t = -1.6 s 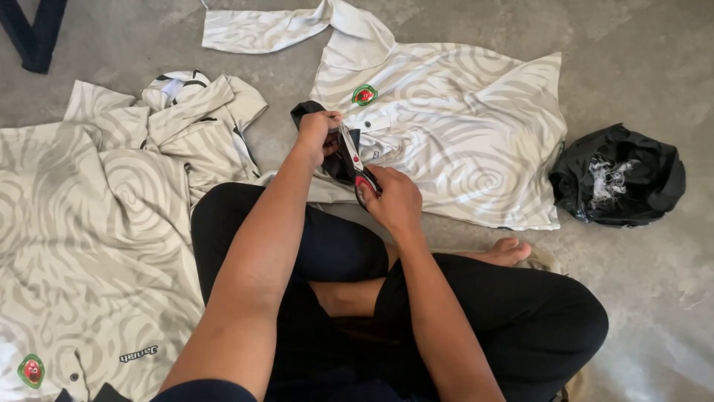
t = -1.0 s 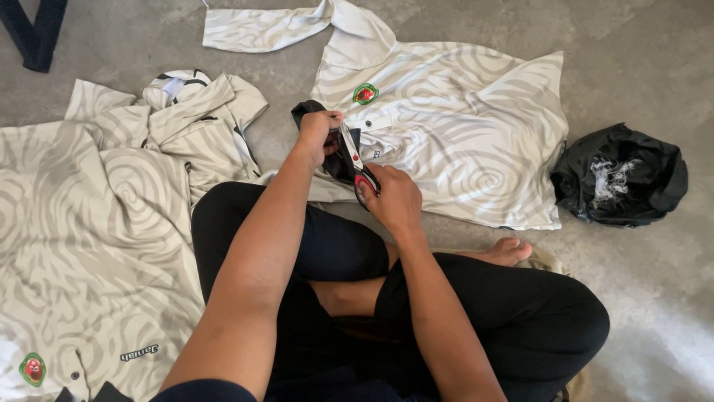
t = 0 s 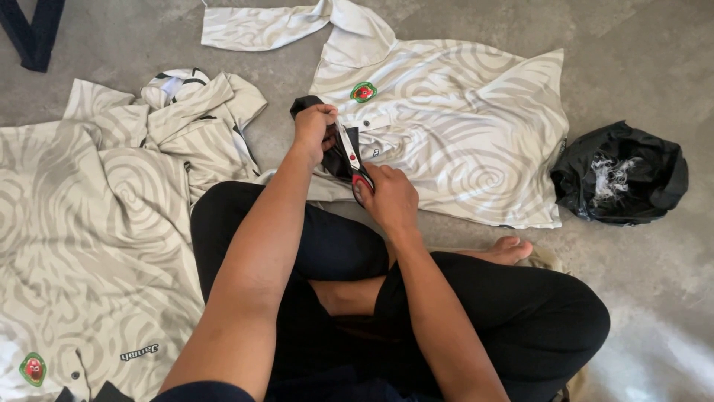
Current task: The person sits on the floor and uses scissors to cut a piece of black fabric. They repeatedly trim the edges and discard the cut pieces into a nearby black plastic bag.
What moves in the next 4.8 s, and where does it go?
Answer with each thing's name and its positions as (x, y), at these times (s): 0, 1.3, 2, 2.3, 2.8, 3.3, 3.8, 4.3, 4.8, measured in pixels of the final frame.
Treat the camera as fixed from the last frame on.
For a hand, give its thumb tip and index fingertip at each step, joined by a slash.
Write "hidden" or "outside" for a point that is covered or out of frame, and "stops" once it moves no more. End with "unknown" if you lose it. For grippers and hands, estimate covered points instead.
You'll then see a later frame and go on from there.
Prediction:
red and black handled scissors: (354, 161) (359, 161) (370, 160) (387, 159) (391, 154) (392, 153) (399, 158) (477, 176) (666, 232)
small tuft of white thread trimmings: hidden hidden hidden hidden hidden hidden (345, 108) (383, 137) (556, 200)
left hand: (335, 114)/(335, 111) (329, 113)/(329, 111) (333, 100)/(335, 102) (356, 104)/(356, 103) (358, 116)/(361, 111) (360, 112)/(359, 111) (345, 98)/(347, 96) (384, 136)/(386, 130) (566, 191)/(569, 192)
right hand: (359, 184)/(365, 167) (361, 183)/(366, 168) (374, 178)/(378, 166) (387, 177)/(391, 166) (391, 176)/(396, 165) (392, 175)/(397, 163) (397, 180)/(403, 169) (464, 191)/(469, 182) (646, 227)/(644, 223)

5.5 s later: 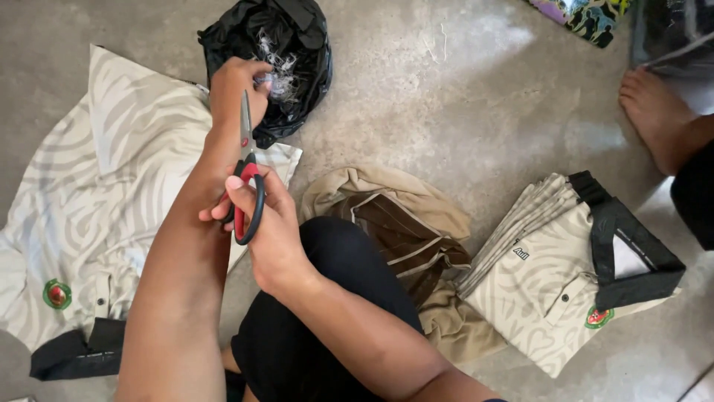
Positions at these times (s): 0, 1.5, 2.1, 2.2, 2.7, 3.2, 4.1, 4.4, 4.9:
red and black handled scissors: (247, 162) (146, 291) (133, 320) (118, 334) (101, 367) (116, 337) (128, 321) stops
cream swirl-patterned shirt with black collar: (123, 207) (123, 207) (142, 227) (141, 225) (148, 220) stops
left hand: (266, 83)/(271, 67) (175, 339)/(141, 321) outside/(54, 398) outside (78, 392)/(72, 389) (102, 384)/(87, 379) (91, 399)/(66, 401) (95, 391)/(80, 394) (78, 382)/(77, 385)
right hand: (232, 180)/(228, 174) (153, 318)/(152, 282) (147, 343)/(148, 315) (130, 358)/(129, 331) (113, 390)/(109, 365) (127, 351)/(117, 337) (116, 350)/(124, 327) (116, 354)/(122, 332) (122, 350)/(126, 328)

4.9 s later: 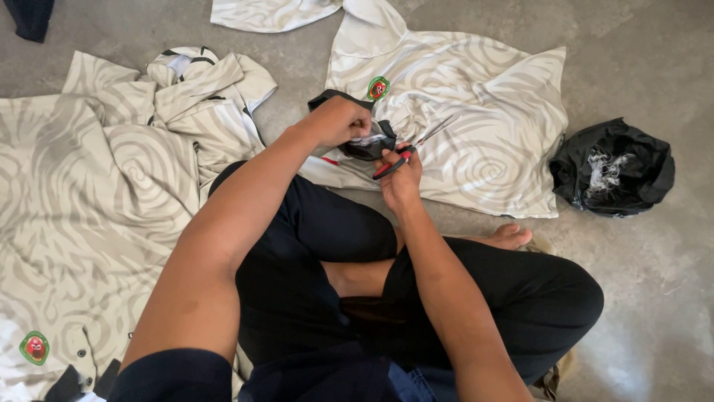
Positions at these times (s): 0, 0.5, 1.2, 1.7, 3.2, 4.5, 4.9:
red and black handled scissors: (411, 148) (410, 149) (410, 147) (411, 145) (374, 158) stops
left hand: (369, 136)/(363, 135) (373, 138)/(366, 136) (370, 153)/(366, 142) (372, 137)/(367, 138) (366, 120)/(364, 120) (363, 117)/(361, 116) (363, 114)/(361, 115)
right hand: (382, 152)/(398, 148) (382, 150)/(399, 148) (378, 148)/(395, 146) (378, 148)/(395, 146) (372, 162)/(357, 178) stops

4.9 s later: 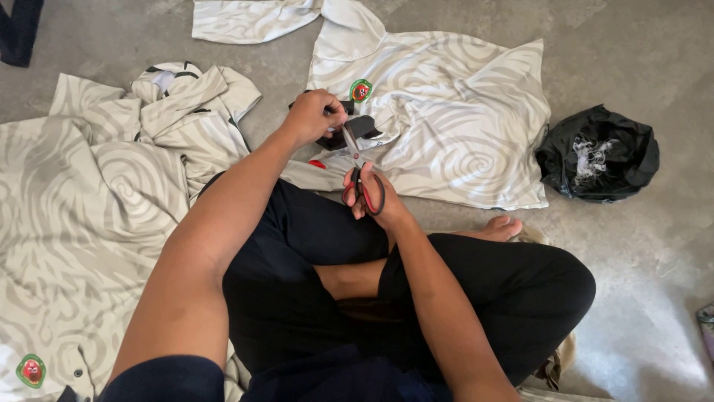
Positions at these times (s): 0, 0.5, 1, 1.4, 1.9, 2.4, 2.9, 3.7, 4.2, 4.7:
red and black handled scissors: (357, 160) (355, 160) (387, 158) (393, 152) (383, 153) (362, 160) (372, 160) (364, 161) stops
left hand: (343, 117)/(342, 118) (342, 118)/(340, 119) (344, 124)/(343, 124) (346, 131)/(350, 129) (351, 137)/(350, 139) (343, 123)/(344, 125) stops
right hand: (368, 160)/(344, 181) (366, 160)/(345, 185) (398, 148)/(368, 163) (399, 147)/(371, 162) (389, 149)/(364, 167) (374, 161)/(345, 182) (380, 158)/(351, 177) (373, 162)/(346, 185) (371, 160)/(344, 181) (369, 157)/(342, 179)

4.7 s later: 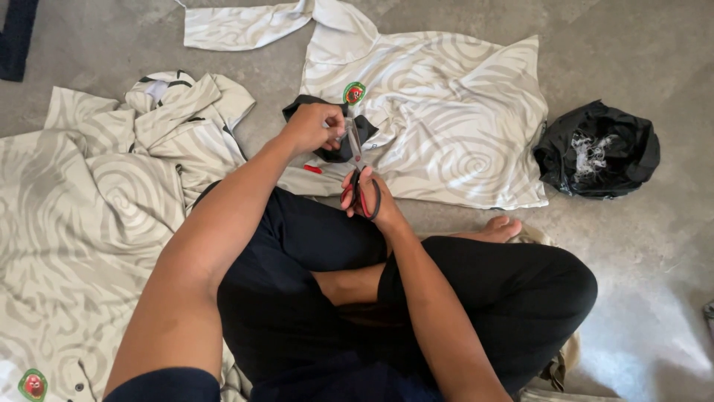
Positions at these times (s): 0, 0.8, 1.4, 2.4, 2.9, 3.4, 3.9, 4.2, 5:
red and black handled scissors: (358, 163) (373, 157) (354, 166) (385, 158) (466, 160) (584, 185) (635, 197) (645, 192) (485, 166)
small tuft of white thread trimmings: (338, 133) (333, 134) (336, 131) (339, 135) (362, 149) (495, 158) (604, 165) (622, 166) hidden
left hand: (342, 131)/(342, 133) (340, 131)/(340, 134) (339, 125)/(339, 124) (340, 127)/(340, 130) (366, 152)/(367, 153) (524, 175)/(528, 173) (603, 170)/(605, 170) (625, 161)/(632, 156) (375, 194)/(376, 177)
right hand: (366, 164)/(339, 186) (385, 157)/(356, 178) (367, 167)/(337, 191) (390, 158)/(362, 173) (447, 163)/(446, 176) (578, 174)/(552, 176) (633, 185)/(611, 178) (645, 182)/(616, 168) (479, 158)/(477, 164)

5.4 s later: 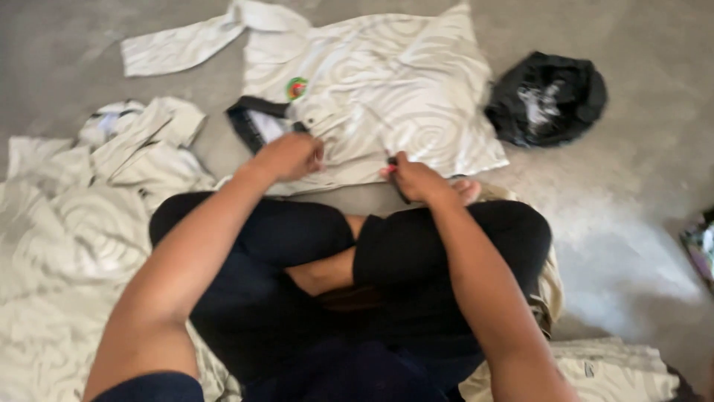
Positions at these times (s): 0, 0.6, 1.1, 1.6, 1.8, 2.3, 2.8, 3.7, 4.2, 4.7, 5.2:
red and black handled scissors: (393, 170) (341, 142) (305, 152) (306, 144) (312, 142) (326, 131) (323, 133) (322, 134) (332, 143) (317, 162) (329, 150)
cream swirl-patterned shirt with black collar: (366, 103) (375, 104) stops
left hand: (318, 167)/(316, 158) (284, 167)/(277, 144) (287, 155)/(289, 131) (295, 175)/(289, 156) (296, 166)/(294, 144) (299, 162)/(294, 142) (299, 155)/(294, 139) (306, 144)/(298, 144) (298, 131)/(292, 132) (285, 119)/(283, 120) (288, 167)/(294, 155)
right hand: (392, 174)/(398, 166) (326, 150)/(333, 145) (295, 165)/(299, 142) (309, 159)/(312, 143) (315, 156)/(319, 137) (330, 150)/(334, 131) (323, 150)/(330, 130) (320, 150)/(330, 134) (318, 154)/(320, 155) (320, 158)/(308, 186) (330, 144)/(321, 173)

